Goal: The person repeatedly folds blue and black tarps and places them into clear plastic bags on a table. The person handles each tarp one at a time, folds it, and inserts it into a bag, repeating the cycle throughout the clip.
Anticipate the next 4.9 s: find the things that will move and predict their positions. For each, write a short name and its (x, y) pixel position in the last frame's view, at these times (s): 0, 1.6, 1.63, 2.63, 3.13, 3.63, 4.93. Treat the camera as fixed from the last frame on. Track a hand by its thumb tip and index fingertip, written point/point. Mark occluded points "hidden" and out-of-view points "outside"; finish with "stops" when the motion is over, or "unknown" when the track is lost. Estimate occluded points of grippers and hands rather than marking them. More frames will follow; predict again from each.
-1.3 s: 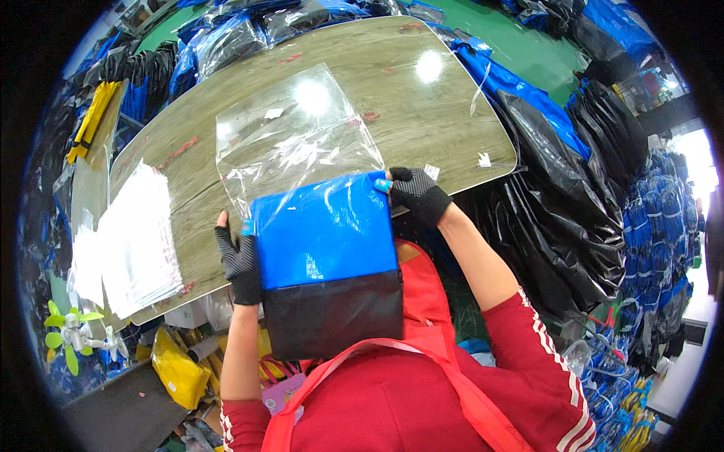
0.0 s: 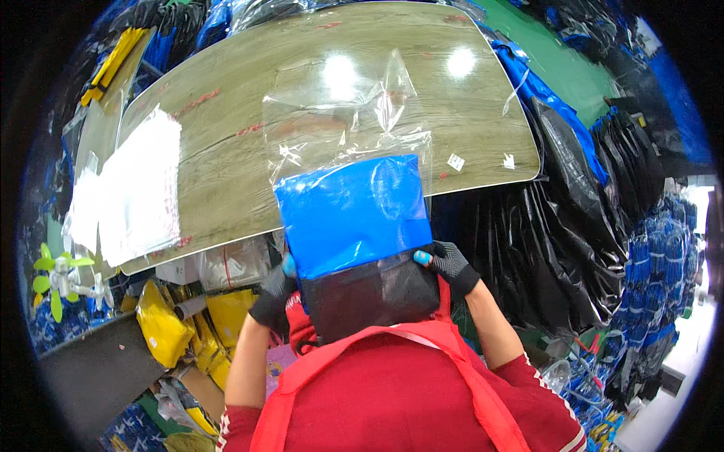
clear plastic bag: (345, 141) (337, 153) (339, 150) (352, 169) (367, 183) (354, 197) (358, 215)
left hand: (291, 257)/(300, 250) (305, 263)/(306, 250) (297, 256)/(300, 246) (321, 283)/(327, 263) (325, 285)/(325, 264) (292, 250)/(297, 228) (293, 223)/(301, 208)
right hand: (420, 268)/(415, 249) (425, 256)/(418, 249) (433, 236)/(420, 238) (422, 241)/(413, 237) (435, 240)/(421, 231) (410, 260)/(407, 208) (412, 217)/(406, 195)

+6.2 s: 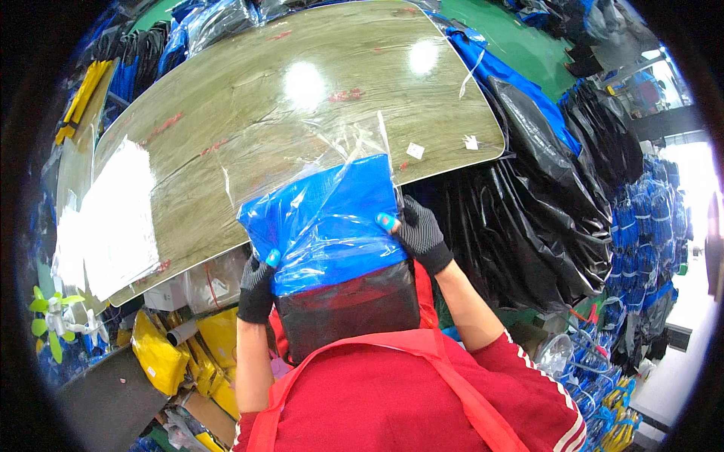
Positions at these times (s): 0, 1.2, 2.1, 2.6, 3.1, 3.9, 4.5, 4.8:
folded blue and black tarp: (334, 254) (308, 155) (351, 44) (340, 41) (333, 83) (301, 81) (305, 20) (335, 94)
clear plastic bag: (322, 226) (282, 148) (331, 34) (317, 16) (324, 82) (300, 86) (302, 6) (332, 25)
left hand: (274, 256)/(277, 235) (332, 268)/(326, 233) (285, 100)/(276, 86) (350, 162)/(327, 118) (327, 223)/(267, 126) (180, 103)/(198, 93) (143, 14)/outside unknown
right hand: (378, 217)/(384, 209) (376, 212)/(392, 175) (489, 113)/(450, 85) (459, 121)/(416, 86) (400, 135)/(423, 45) (406, 46)/(405, 36) outside unknown

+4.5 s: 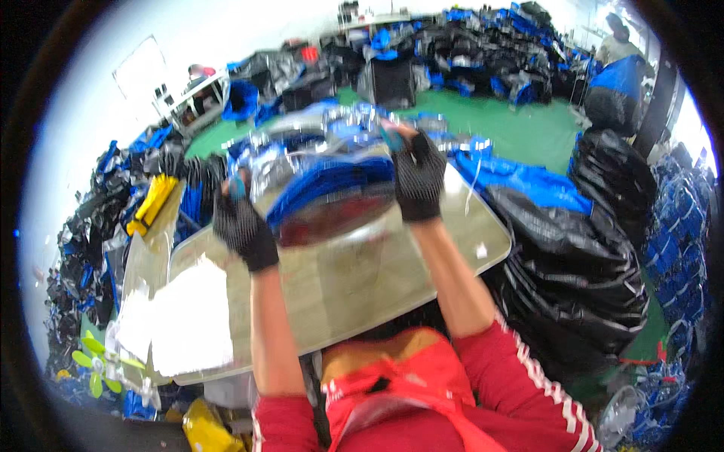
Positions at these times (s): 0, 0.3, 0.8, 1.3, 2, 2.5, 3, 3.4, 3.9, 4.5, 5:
folded blue and black tarp: (331, 201) (351, 256) (404, 343) (401, 341) (386, 339) (382, 339) (387, 342) (327, 230) hidden hidden hidden
clear plastic bag: (328, 192) (344, 227) (396, 322) (397, 321) (381, 324) (381, 335) (388, 340) (326, 226) hidden hidden hidden
blue and black tarp with strap: (537, 209) (537, 209) (537, 209) (537, 209) (537, 209) (537, 209) (537, 209) (507, 160) (416, 277) (370, 285) (349, 269)
left hand: (236, 185)/(244, 175) (185, 205)/(199, 195) (265, 407)/(254, 387) (316, 254)/(326, 255) (284, 268)/(294, 270) (308, 341)/(317, 328) (339, 316)/(309, 295) (276, 230)/(280, 224) (215, 274)/(233, 270) (220, 393)/(210, 390) (313, 277)/(310, 256)
right hand: (396, 139)/(389, 124) (435, 121)/(431, 105) (400, 219)/(401, 215) (327, 246)/(323, 242) (431, 153)/(439, 151) (435, 289)/(424, 286) (427, 268)/(421, 251) (503, 162)/(507, 152) (505, 364)/(491, 350) (500, 175)/(501, 178) (436, 158)/(448, 158)

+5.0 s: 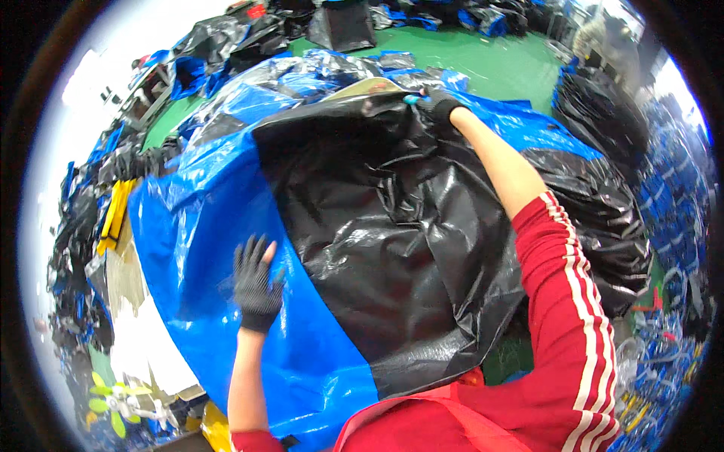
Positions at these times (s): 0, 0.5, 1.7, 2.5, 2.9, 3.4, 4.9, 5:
blue and black tarp with strap: (317, 260) (361, 258) (310, 233) (331, 245) (353, 234) (347, 279) (332, 239) (324, 240)
left hand: (281, 269)/(272, 245) (383, 233)/(370, 197) (173, 245)/(175, 246) (329, 240)/(318, 210) (401, 231)/(398, 199) (241, 329)/(209, 310) (300, 288)/(294, 267) (316, 292)/(309, 273)
right hand: (408, 100)/(421, 98) (539, 157)/(541, 153) (355, 135)/(361, 119) (506, 157)/(513, 150) (492, 215)/(499, 212) (520, 233)/(526, 220) (424, 258)/(406, 238) (425, 250)/(396, 230)

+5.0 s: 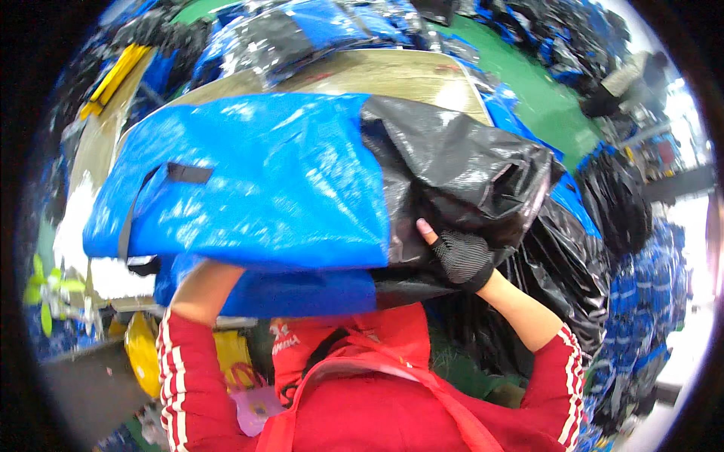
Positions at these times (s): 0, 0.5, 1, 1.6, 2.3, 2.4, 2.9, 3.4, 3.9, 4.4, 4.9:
blue and black tarp with strap: (339, 192) (340, 212) (359, 225) (360, 212) (379, 227) (375, 222) (351, 231) (327, 224) (340, 225) (355, 217) (375, 215)
left hand: (300, 240)/(300, 215) (345, 281)/(334, 259) (332, 296)/(328, 248) (381, 224)/(402, 199) (433, 238)/(447, 224) (426, 238)/(439, 223) (162, 280)/(157, 267) (178, 319)/(185, 309) (158, 255)/(157, 260) (372, 238)/(379, 197) (428, 233)/(424, 182)
right hand: (434, 247)/(419, 216) (441, 278)/(423, 275) (433, 220)/(440, 172) (483, 184)/(490, 157) (477, 210)/(481, 207) (468, 197)/(474, 197) (449, 174)/(456, 170) (457, 166)/(466, 164) (458, 171)/(466, 169) (462, 170)/(469, 158) (480, 200)/(487, 181)

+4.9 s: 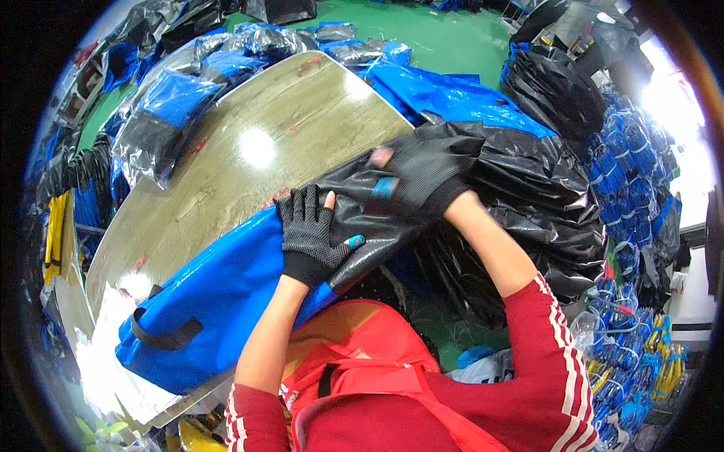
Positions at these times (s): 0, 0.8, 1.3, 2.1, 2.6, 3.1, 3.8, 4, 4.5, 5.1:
blue and black tarp with strap: (300, 249) (256, 288) (253, 296) (260, 284) (253, 289) (257, 302) (296, 251) (301, 253) (268, 249) (289, 252)
left hand: (357, 238)/(329, 193) (377, 232)/(350, 188) (285, 285)/(263, 249) (168, 352)/(159, 343) (169, 382)/(182, 362) (178, 393)/(181, 362) (324, 202)/(306, 174) (288, 199)/(291, 176) (235, 306)/(248, 276) (140, 350)/(136, 350)
right hand: (395, 176)/(394, 152) (329, 238)/(325, 218) (299, 234)/(293, 192) (227, 292)/(215, 264) (220, 299)/(210, 275) (267, 309)/(257, 288) (354, 280)/(337, 247) (328, 239)/(322, 190) (347, 246)/(342, 230) (339, 239)/(331, 229)

